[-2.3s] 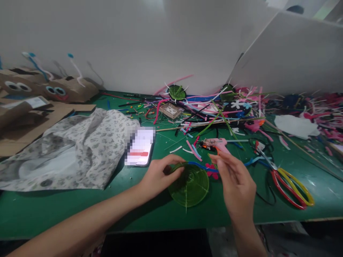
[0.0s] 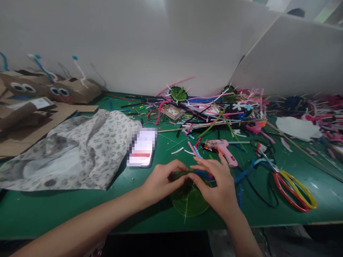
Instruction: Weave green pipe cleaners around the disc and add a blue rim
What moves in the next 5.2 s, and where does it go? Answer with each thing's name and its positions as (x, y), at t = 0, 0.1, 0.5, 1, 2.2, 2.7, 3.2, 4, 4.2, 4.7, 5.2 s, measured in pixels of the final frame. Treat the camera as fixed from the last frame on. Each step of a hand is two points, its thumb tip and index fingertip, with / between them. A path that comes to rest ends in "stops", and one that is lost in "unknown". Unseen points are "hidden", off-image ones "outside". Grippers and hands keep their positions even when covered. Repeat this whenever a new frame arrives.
green woven pipe cleaner disc: (189, 193) (190, 193) (191, 190) (195, 187) (191, 190) (191, 191) (190, 180) stops
blue pipe cleaner: (204, 173) (205, 176) (208, 172) (207, 168) (199, 166) (202, 169) (203, 142) (196, 142) stops
pink hot glue gun: (220, 147) (220, 147) (220, 147) (220, 147) (220, 147) (220, 147) (220, 145) (214, 150) stops
left hand: (185, 177)/(187, 172) (185, 176)/(186, 173) (186, 172)/(184, 168) (190, 176)/(189, 167) (184, 173)/(179, 176) (184, 172)/(183, 173) (182, 163)/(180, 166) stops
right hand: (192, 173)/(194, 161) (194, 173)/(192, 167) (200, 178)/(209, 155) (204, 168)/(202, 164) (202, 172)/(197, 165) (202, 173)/(198, 158) (224, 147)/(231, 143) (217, 156)/(219, 147) stops

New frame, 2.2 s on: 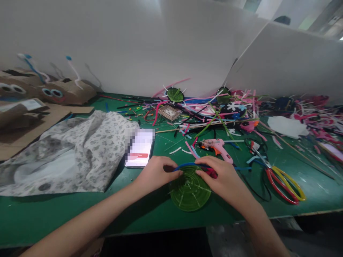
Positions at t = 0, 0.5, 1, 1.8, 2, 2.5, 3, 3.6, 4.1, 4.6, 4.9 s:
green woven pipe cleaner disc: (190, 188) (189, 189) (188, 179) (189, 179) stops
blue pipe cleaner: (196, 164) (200, 167) (200, 141) (193, 141) stops
pink hot glue gun: (217, 146) (217, 146) (216, 144) (211, 149) stops
left hand: (182, 172)/(178, 175) (182, 171)/(181, 172) (180, 162)/(178, 166) (180, 163)/(178, 166) stops
right hand: (200, 170)/(194, 164) (200, 171)/(196, 156) (220, 146)/(227, 141) (213, 155)/(215, 146) (212, 156)/(214, 147) stops

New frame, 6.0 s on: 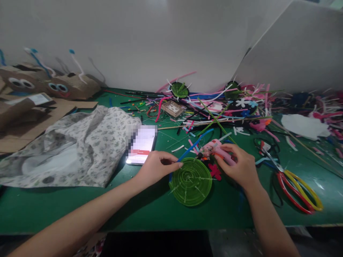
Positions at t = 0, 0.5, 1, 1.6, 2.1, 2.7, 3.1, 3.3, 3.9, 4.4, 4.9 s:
blue pipe cleaner: (196, 141) (195, 142) (196, 142) (196, 143) (196, 142) (196, 143) (196, 143) (196, 143) (198, 146) (195, 160) (195, 162)
right hand: (218, 156)/(221, 148) (217, 156)/(221, 148) (217, 157)/(220, 149) (217, 157)/(220, 151) (217, 157)/(220, 152) (217, 156)/(222, 152) (218, 156)/(224, 152) (217, 156)/(223, 152) (217, 150)/(214, 141) (205, 160)/(204, 162) (204, 166)/(204, 167)

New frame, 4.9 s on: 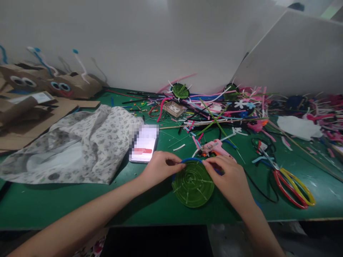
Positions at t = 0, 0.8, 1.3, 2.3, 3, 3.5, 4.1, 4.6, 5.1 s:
green woven pipe cleaner disc: (193, 183) (204, 176) (205, 175) (205, 176) (204, 173) (201, 174) stops
blue pipe cleaner: (196, 159) (205, 154) (208, 154) (208, 155) (206, 153) (203, 153) stops
left hand: (184, 166)/(182, 167) (184, 165)/(185, 164) (187, 178)/(188, 176) (186, 180)/(187, 177) (179, 176)/(183, 172) (182, 182)/(181, 180) (182, 182)/(175, 182) (182, 183)/(176, 182) (181, 183)/(174, 184)
right hand: (206, 163)/(205, 164) (217, 165)/(217, 161) (217, 164)/(214, 161) (216, 163)/(213, 160) (215, 160)/(210, 156) (211, 160)/(208, 157) (210, 162)/(207, 158) stops

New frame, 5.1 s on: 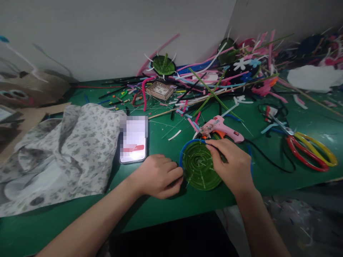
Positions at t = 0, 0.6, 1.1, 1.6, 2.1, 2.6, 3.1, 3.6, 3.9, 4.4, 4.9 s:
left hand: (182, 178)/(174, 179) (181, 176)/(182, 172) (181, 177)/(183, 173) (181, 177)/(184, 175) (182, 178)/(184, 176) (182, 177)/(185, 175) (182, 176)/(183, 174) (184, 176)/(183, 176) stops

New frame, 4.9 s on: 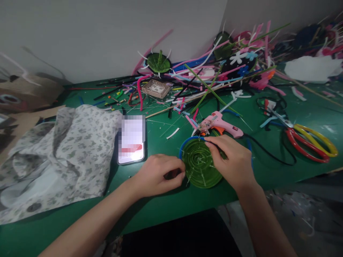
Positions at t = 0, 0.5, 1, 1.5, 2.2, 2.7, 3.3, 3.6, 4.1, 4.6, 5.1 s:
green woven pipe cleaner disc: (202, 163) (203, 162) (202, 163) (205, 158) (203, 158) (202, 159) (199, 168) (196, 172) (194, 172) (190, 168) (187, 167)
blue pipe cleaner: (202, 138) (203, 137) (202, 138) (205, 134) (204, 134) (202, 135) (199, 142) (199, 145) (200, 143) (200, 141) (203, 132)
left hand: (182, 174)/(183, 176) (182, 173)/(180, 170) (182, 173)/(181, 170) (178, 160)/(176, 168) (178, 166)/(177, 162) (185, 162)/(175, 167) (179, 151)/(177, 141) (189, 151)/(190, 148) (191, 150)/(190, 146) (183, 145)/(184, 144) (180, 145)/(180, 143)
right hand: (211, 145)/(204, 141) (213, 144)/(204, 140) (211, 144)/(204, 140) (217, 143)/(212, 138) (215, 143)/(211, 137) (214, 144)/(209, 139) (208, 149)/(202, 145) (205, 151)/(199, 146) (206, 144)/(201, 141) (206, 143)/(201, 139) (234, 126)/(226, 123)

